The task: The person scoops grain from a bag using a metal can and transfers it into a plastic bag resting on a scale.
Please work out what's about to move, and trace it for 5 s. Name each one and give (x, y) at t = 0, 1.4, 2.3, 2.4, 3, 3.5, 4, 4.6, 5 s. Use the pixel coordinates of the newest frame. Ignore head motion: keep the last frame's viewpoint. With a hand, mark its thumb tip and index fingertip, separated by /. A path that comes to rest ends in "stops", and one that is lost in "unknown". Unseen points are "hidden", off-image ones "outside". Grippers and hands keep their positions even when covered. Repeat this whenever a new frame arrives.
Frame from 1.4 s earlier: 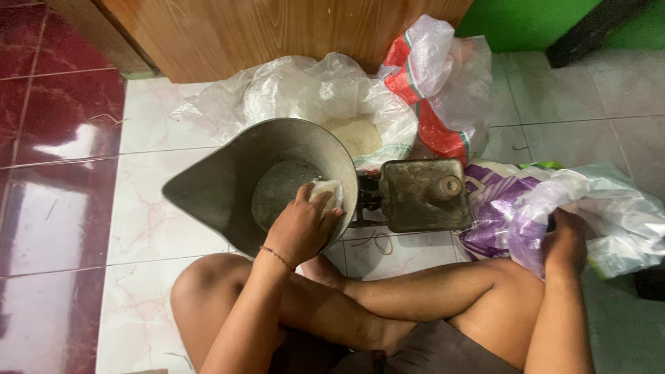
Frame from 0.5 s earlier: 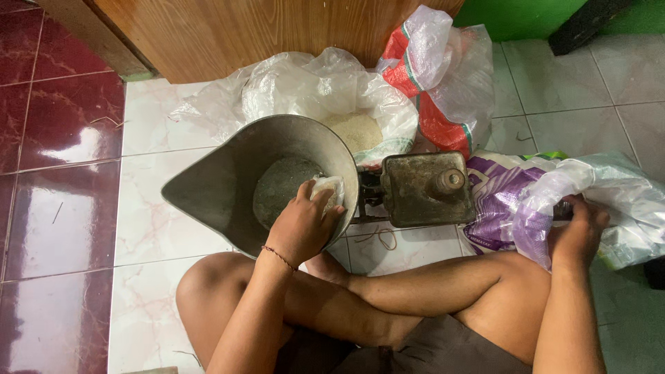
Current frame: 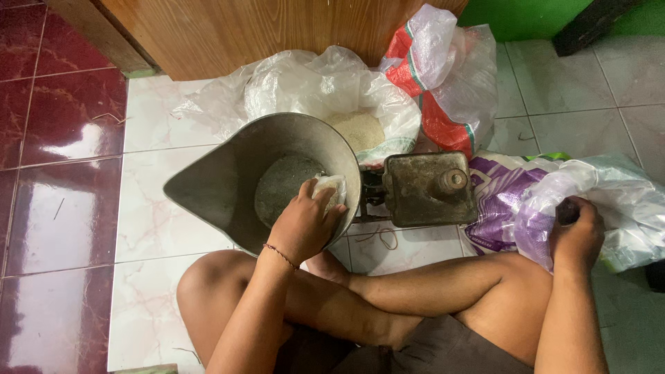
rusty metal can: (567, 212) (548, 205) (354, 163) (352, 162) (345, 163) (348, 163) (370, 158) (356, 162) (403, 166)
left hand: (342, 209)/(333, 192) (324, 196)/(319, 189) (312, 191)/(305, 199) (313, 191)/(306, 199) (314, 192)/(307, 199) (317, 197)/(311, 198) (319, 196)/(313, 194) stops
right hand: (563, 211)/(571, 199) (577, 221)/(583, 204) (350, 203)/(377, 165) (349, 202)/(375, 165) (343, 200)/(366, 167) (343, 202)/(373, 164) (357, 195)/(403, 155) (346, 201)/(390, 161) (417, 179)/(427, 166)

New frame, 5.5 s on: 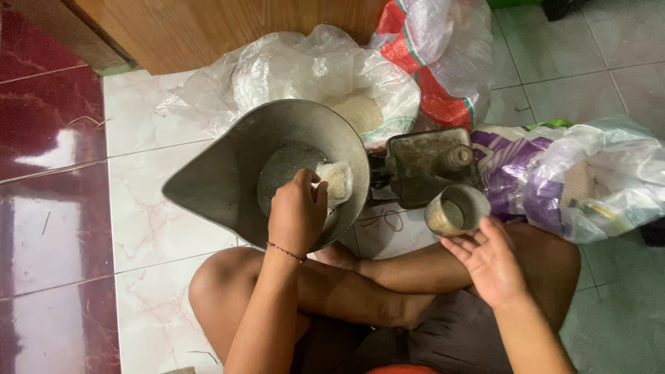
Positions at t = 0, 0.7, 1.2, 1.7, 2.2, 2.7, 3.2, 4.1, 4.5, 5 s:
rusty metal can: (457, 211) (566, 180) (559, 181) stops
small clear plastic bag of grain: (335, 183) (337, 185) (334, 186) (330, 189) (327, 191) (329, 188) (330, 189) (329, 187) (326, 190) (314, 199)
left hand: (323, 188)/(317, 185) (335, 187)/(312, 174) (322, 192)/(315, 173) (328, 167)/(325, 188) (334, 168)/(326, 177) (322, 176)/(325, 174) (327, 181)/(329, 174) (316, 167)/(322, 171) (323, 175)/(317, 185) (300, 174)/(327, 178)
right hand: (490, 219)/(478, 220) (556, 193)/(572, 166) (543, 193)/(561, 171) (542, 191)/(559, 171) stops

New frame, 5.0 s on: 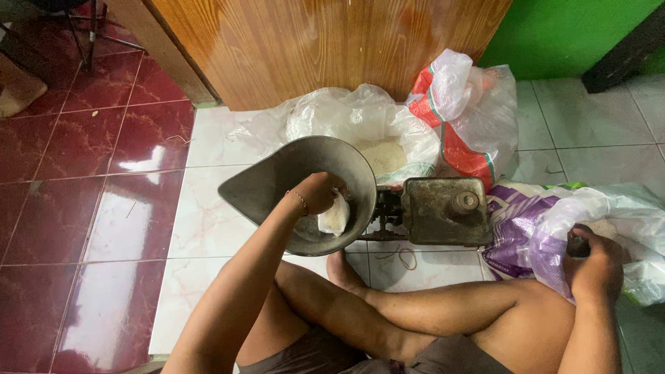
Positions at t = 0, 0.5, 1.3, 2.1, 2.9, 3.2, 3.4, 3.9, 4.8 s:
small clear plastic bag of grain: (334, 215) (333, 201) (332, 210) (319, 187) (323, 192) (323, 190) (320, 195) (331, 190) (332, 186)
left hand: (326, 192)/(348, 199) (320, 189)/(335, 186) (318, 198)/(333, 195) (304, 184)/(308, 177) (315, 189)/(313, 181) (301, 188)/(301, 182) (299, 184)/(294, 183) (323, 204)/(318, 188) (318, 184)/(314, 178)
right hand: (566, 249)/(577, 230) (567, 249)/(574, 228) (567, 249)/(576, 230) (346, 173)/(341, 177) (328, 182)/(333, 179) (340, 182)/(337, 175) (338, 184)/(331, 177) (328, 170)/(333, 166) (341, 178)/(342, 159)

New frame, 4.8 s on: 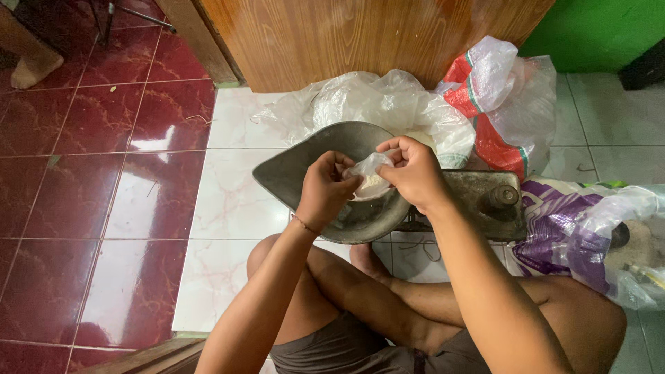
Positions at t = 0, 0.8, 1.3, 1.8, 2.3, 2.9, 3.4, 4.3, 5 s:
small clear plastic bag of grain: (369, 178) (365, 192) (368, 194) (372, 196) (366, 198) (372, 197) (368, 200) stops
left hand: (357, 175)/(352, 169) (350, 183)/(344, 184) (352, 191)/(346, 182) (364, 195)/(359, 191) (350, 197)/(351, 194) (355, 197)/(355, 203) (350, 200)/(351, 205) (358, 186)/(346, 171) (378, 228)/(369, 173)
right hand: (378, 169)/(380, 151) (381, 187)/(379, 170) (382, 181)/(382, 171) (376, 189)/(376, 188) (381, 194)/(372, 194) (383, 203)/(386, 196) (383, 193)/(383, 201) (636, 255)/(647, 249) (602, 257)/(602, 257)

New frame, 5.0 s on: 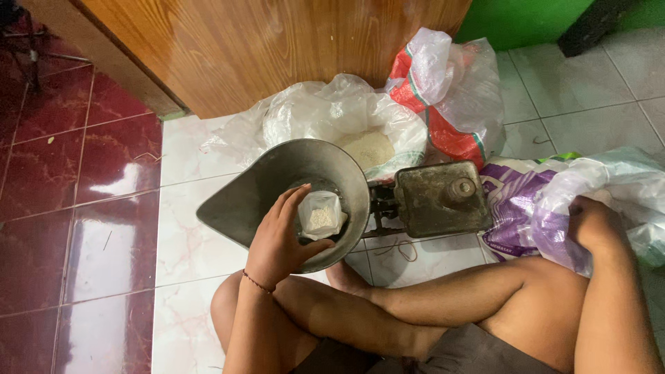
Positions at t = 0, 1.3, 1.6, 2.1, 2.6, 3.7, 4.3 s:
rusty metal can: (577, 211) (632, 228) (444, 201) (293, 184) (279, 186) (303, 175) (624, 214)
left hand: (332, 244)/(310, 189) (328, 232)/(307, 186) (325, 234)/(306, 185) (326, 229)/(314, 221) (327, 229)/(318, 226) (328, 231)/(321, 226) (331, 232)/(325, 227)
right hand: (567, 223)/(567, 224) outside/(653, 242) (530, 202)/(540, 176) (340, 206)/(365, 161) (324, 214)/(339, 171) (345, 209)/(370, 163) (650, 229)/(646, 221)

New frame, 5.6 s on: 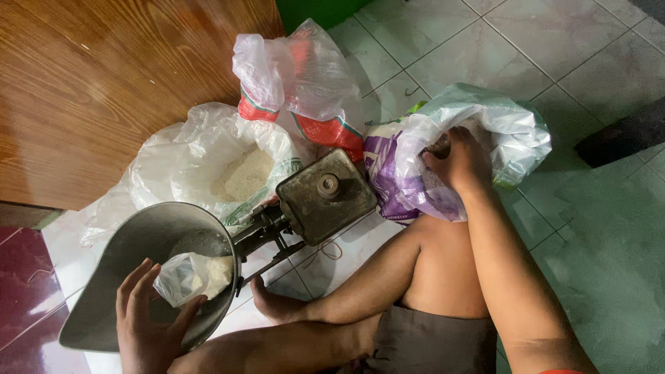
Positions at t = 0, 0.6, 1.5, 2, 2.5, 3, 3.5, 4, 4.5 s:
rusty metal can: (441, 146) (449, 146) (443, 149) (440, 153) (437, 155) (441, 154) (463, 152) (465, 152) (271, 195)
left hand: (202, 300)/(158, 269) (203, 301)/(161, 271) (203, 303)/(165, 272) (202, 303)/(165, 274) (201, 302)/(163, 273) (201, 303)/(165, 274) (200, 304)/(164, 275) (207, 307)/(149, 266) (202, 305)/(143, 267)
right hand: (427, 155)/(445, 134) (432, 153)/(449, 129) (437, 164)/(445, 140) (436, 164)/(443, 143) (430, 166)/(435, 150) (433, 160)/(442, 142) (457, 162)/(477, 143) (464, 164)/(486, 141) (292, 221)/(294, 180)

